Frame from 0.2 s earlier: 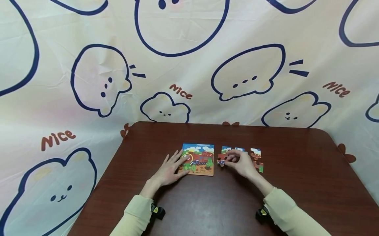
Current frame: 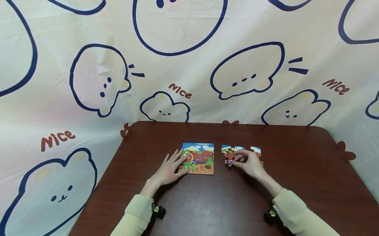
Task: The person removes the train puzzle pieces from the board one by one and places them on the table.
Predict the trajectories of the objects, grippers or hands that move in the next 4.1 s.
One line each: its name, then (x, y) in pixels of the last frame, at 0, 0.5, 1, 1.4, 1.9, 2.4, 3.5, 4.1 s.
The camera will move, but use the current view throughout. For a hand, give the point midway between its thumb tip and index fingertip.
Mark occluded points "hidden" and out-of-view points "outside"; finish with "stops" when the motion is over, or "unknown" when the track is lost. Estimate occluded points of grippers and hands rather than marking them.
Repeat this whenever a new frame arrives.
red and blue train-body center puzzle piece: (230, 160) (240, 164) stops
right hand: (229, 159) (240, 164) (241, 165) (237, 158) (202, 156) (187, 160) (190, 157) (191, 154)

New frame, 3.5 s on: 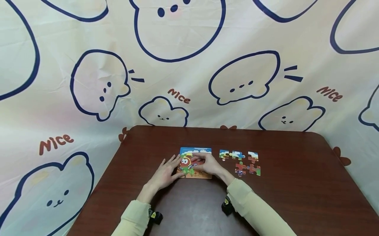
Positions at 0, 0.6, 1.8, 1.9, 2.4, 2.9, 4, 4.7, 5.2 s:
train-face puzzle piece: (186, 162) (185, 161) (186, 161) (187, 161) (188, 160) (197, 155) (224, 166) stops
left hand: (180, 166) (180, 165) (181, 167) (181, 167) (181, 167) (181, 167) (181, 165) (188, 170) (188, 173)
right hand: (188, 161) (189, 158) (184, 165) (183, 164) (185, 162) (194, 156) (221, 167) (206, 168) (200, 171)

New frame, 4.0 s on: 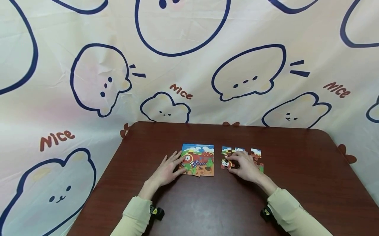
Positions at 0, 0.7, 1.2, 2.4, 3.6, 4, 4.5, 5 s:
corner puzzle piece with cactus and rock: (208, 170) (208, 170) (207, 170) (206, 169) (223, 168) (243, 175) (256, 180) (257, 182)
left hand: (183, 162) (190, 167) stops
right hand: (223, 164) (208, 165) (202, 168) (200, 167) (219, 167) (239, 173) (251, 178) (252, 178)

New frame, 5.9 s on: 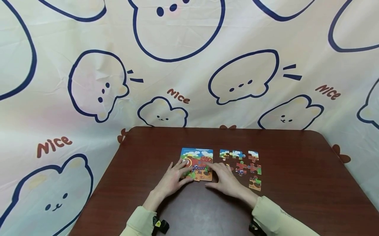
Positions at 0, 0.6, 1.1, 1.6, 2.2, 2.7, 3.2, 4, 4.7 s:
orange ground edge puzzle piece with greenery: (195, 176) (196, 176) (196, 176) (195, 175) (195, 174) (196, 172) (212, 172) (237, 180) (237, 182)
left hand: (190, 173) (190, 175) (187, 175) (188, 174) (189, 172) (188, 171) (188, 170) (184, 168) (181, 168)
right hand: (201, 173) (197, 174) (195, 176) (194, 174) (194, 173) (195, 171) (212, 171) (236, 178) (237, 181)

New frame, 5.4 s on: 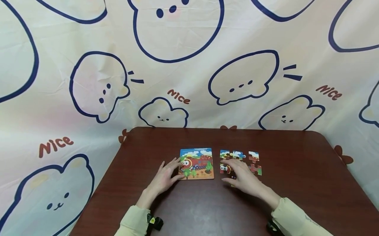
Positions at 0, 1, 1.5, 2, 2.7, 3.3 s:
corner puzzle piece with green cactus: (186, 174) (185, 173) (187, 173) (186, 172) (188, 171) (207, 173)
right hand: (218, 170) (189, 171) (187, 172) (187, 172) (186, 170) (205, 172)

